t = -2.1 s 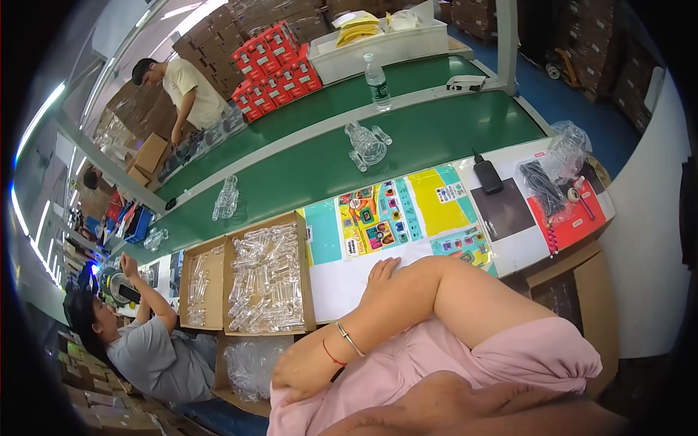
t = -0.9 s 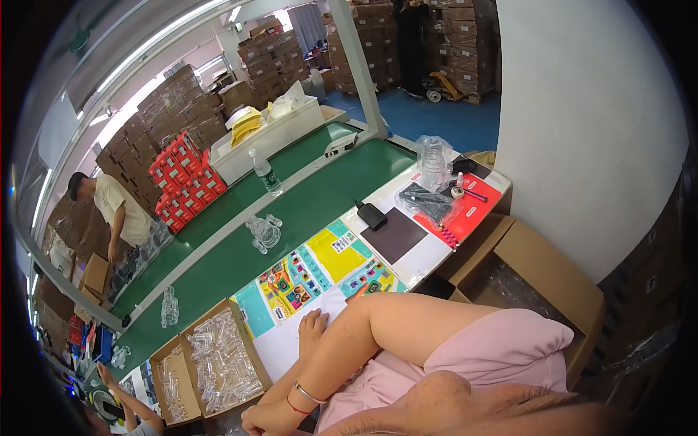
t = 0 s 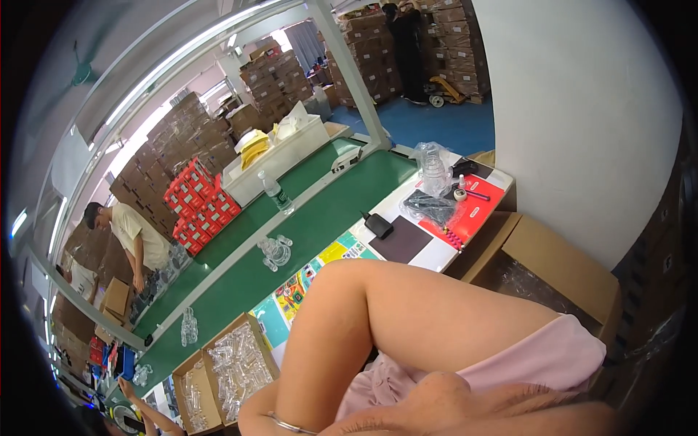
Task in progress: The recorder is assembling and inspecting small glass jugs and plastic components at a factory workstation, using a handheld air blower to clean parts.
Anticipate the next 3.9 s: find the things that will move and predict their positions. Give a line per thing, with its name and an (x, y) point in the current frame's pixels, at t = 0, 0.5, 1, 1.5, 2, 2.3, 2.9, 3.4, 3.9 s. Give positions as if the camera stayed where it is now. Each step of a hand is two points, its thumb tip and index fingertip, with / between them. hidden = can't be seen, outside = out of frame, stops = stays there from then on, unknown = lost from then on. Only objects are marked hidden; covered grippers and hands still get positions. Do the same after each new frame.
long clear plastic sleeve: (534, 287) (534, 287) (534, 287) (534, 287) (531, 282) (524, 297) (524, 262) (493, 266) (492, 280)
left hand: (333, 333)/(333, 318) (285, 306)/(290, 294) unknown
right hand: outside (355, 422)/(347, 415) (494, 302)/(493, 300) (556, 324)/(559, 324) (549, 331)/(557, 318) (543, 346)/(548, 334) (542, 318)/(534, 325) (519, 287)/(516, 287) (512, 343)/(509, 344)

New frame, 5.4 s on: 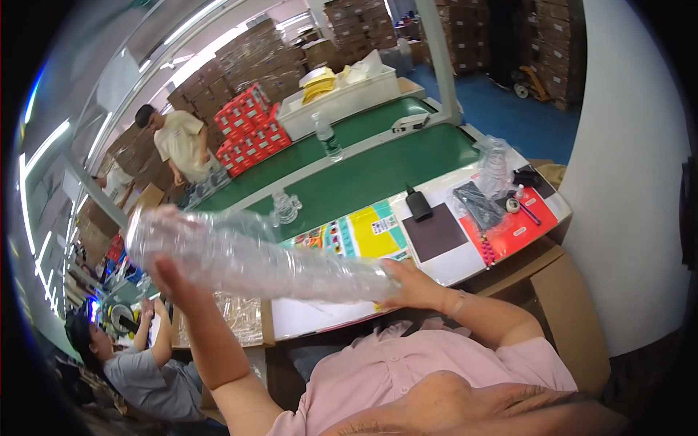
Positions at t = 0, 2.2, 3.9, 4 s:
long clear plastic sleeve: (256, 262) (208, 168) (313, 249) (315, 252)
left hand: (159, 260)/(148, 215) (143, 157)/(143, 141) (314, 281)/(304, 256) (314, 278)/(304, 257)
right hand: (386, 307)/(384, 262) (364, 202)/(359, 194) (300, 227)/(286, 213) (304, 231)/(290, 217)

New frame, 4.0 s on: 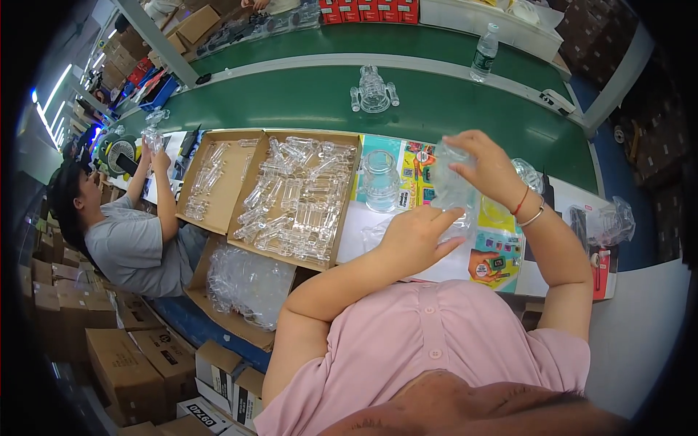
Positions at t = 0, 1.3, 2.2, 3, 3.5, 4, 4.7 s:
black squeeze bottle with nozzle: (548, 193) (548, 193) (548, 193) (548, 193) (548, 193) (537, 185) (599, 220)
long clear plastic sleeve: (453, 194) (170, 212) (254, 288) stops
clear ribbed glass jug: (526, 177) (522, 192) (512, 194) stops
left hand: (459, 243)/(463, 212) (155, 236)/(152, 241) (254, 275)/(255, 271) (300, 209)/(289, 181) (301, 220)/(299, 200) (216, 233)/(212, 225) (203, 204)/(199, 201)
right hand: (460, 166)/(453, 139) (563, 164)/(550, 159) (473, 281)/(477, 266) (469, 279)/(474, 269) (549, 209)/(565, 202) (535, 190)/(543, 189) (588, 227)/(594, 221)

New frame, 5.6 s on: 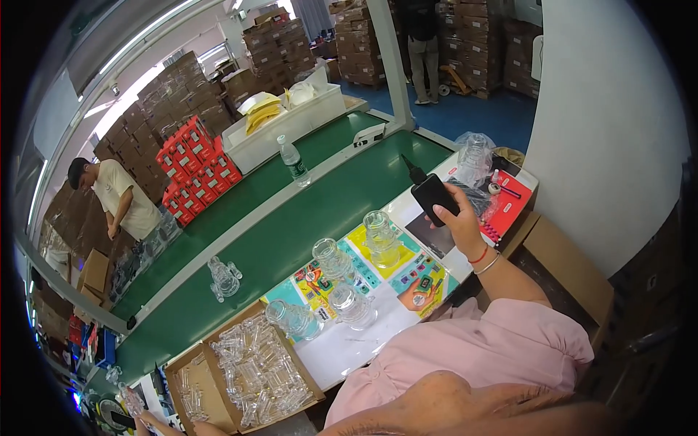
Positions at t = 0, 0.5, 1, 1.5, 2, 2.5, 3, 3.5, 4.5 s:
black squeeze bottle with nozzle: (433, 197) (439, 188) (445, 191) (459, 192) (446, 183) (416, 225) (400, 290) (397, 304) (402, 307)
small clear glass tube: hidden hidden (265, 374) (340, 344) (371, 309) (370, 319) (361, 320) (358, 323) (356, 326)
left hand: (186, 362)/(182, 364) (180, 401)/(178, 407) (271, 397)/(258, 393) (326, 367)/(307, 362) (373, 327)/(351, 318) (371, 338)/(349, 330) (369, 345)/(345, 343) stops
right hand: (438, 207)/(439, 186) (450, 194)/(453, 184) (459, 195)/(457, 190) (471, 195)/(467, 187) (468, 172)/(449, 178) (437, 193)/(421, 198) (419, 281)/(395, 260) (413, 305)/(394, 277) (414, 309)/(398, 283)

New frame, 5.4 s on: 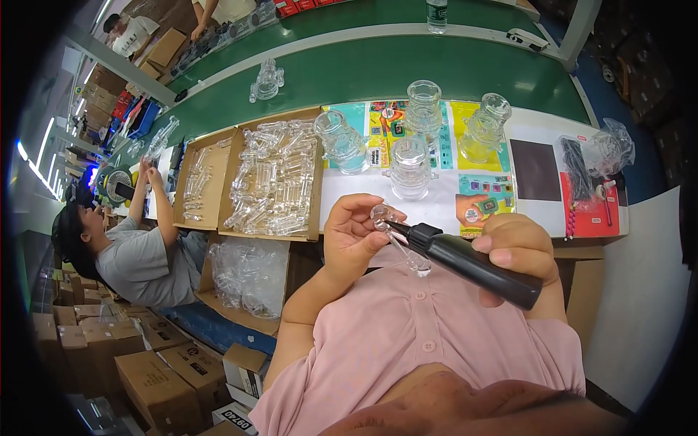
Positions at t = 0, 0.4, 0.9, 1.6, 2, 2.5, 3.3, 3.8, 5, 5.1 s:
black squeeze bottle with nozzle: (470, 265) (461, 272) (459, 273) (493, 165) (523, 163) (540, 165) (536, 171) (500, 215) (480, 212) (480, 215)
small clear glass tube: (401, 243) (401, 242) (389, 226) (366, 205) (363, 179) stops
small clear glass tube: hidden hidden hidden hidden hidden hidden (352, 177) (413, 195) (413, 205) (411, 203)
left hand: (385, 239)/(375, 199) (382, 237)/(372, 201) (386, 235)/(367, 202) (368, 206)/(348, 180) (372, 182)/(365, 169) (308, 159)/(300, 153) (332, 197)/(329, 174) (398, 226)/(391, 195) (394, 235)/(393, 209) (392, 233)/(394, 209)
right hand: (473, 312)/(495, 259) (459, 313)/(483, 273) (455, 311)/(480, 276) (532, 153)/(507, 148) (557, 151)/(539, 162) (569, 163)/(556, 159) (570, 163)/(554, 156) (533, 232)/(517, 178) (498, 219)/(495, 176) (494, 223)/(495, 179)

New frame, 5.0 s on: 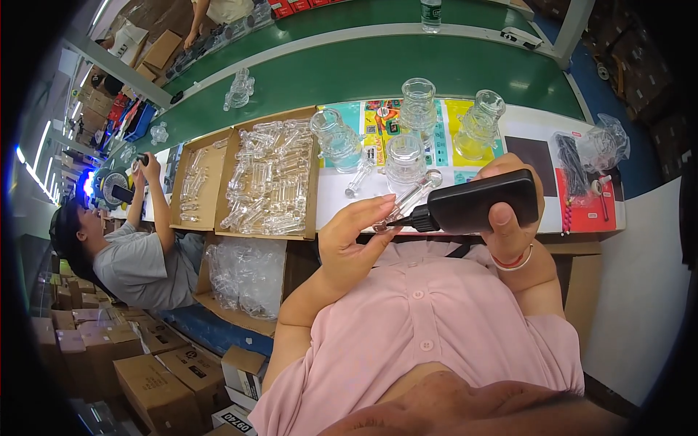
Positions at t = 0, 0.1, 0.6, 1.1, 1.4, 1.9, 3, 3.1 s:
black squeeze bottle with nozzle: (476, 205) (476, 208) (465, 252) (469, 255) (453, 269) (482, 235) (529, 128) (529, 128)
small clear glass tube: (409, 201) (407, 198) (394, 197) (390, 219) (404, 215) (394, 199) (437, 226) (437, 223)
left hand: (391, 231)/(389, 205) (389, 229)/(390, 205) (388, 223)/(388, 200) (391, 233)/(380, 203) (390, 229)/(375, 203) (390, 222)/(377, 205) (432, 221)/(421, 210) (433, 220)/(421, 210)
right hand: (494, 212)/(490, 170) (490, 216)/(490, 173) (458, 269)/(485, 229) (466, 289)/(490, 244) (448, 296)/(471, 270) (483, 271)/(541, 222) (450, 221)/(445, 197) (450, 218)/(446, 193)

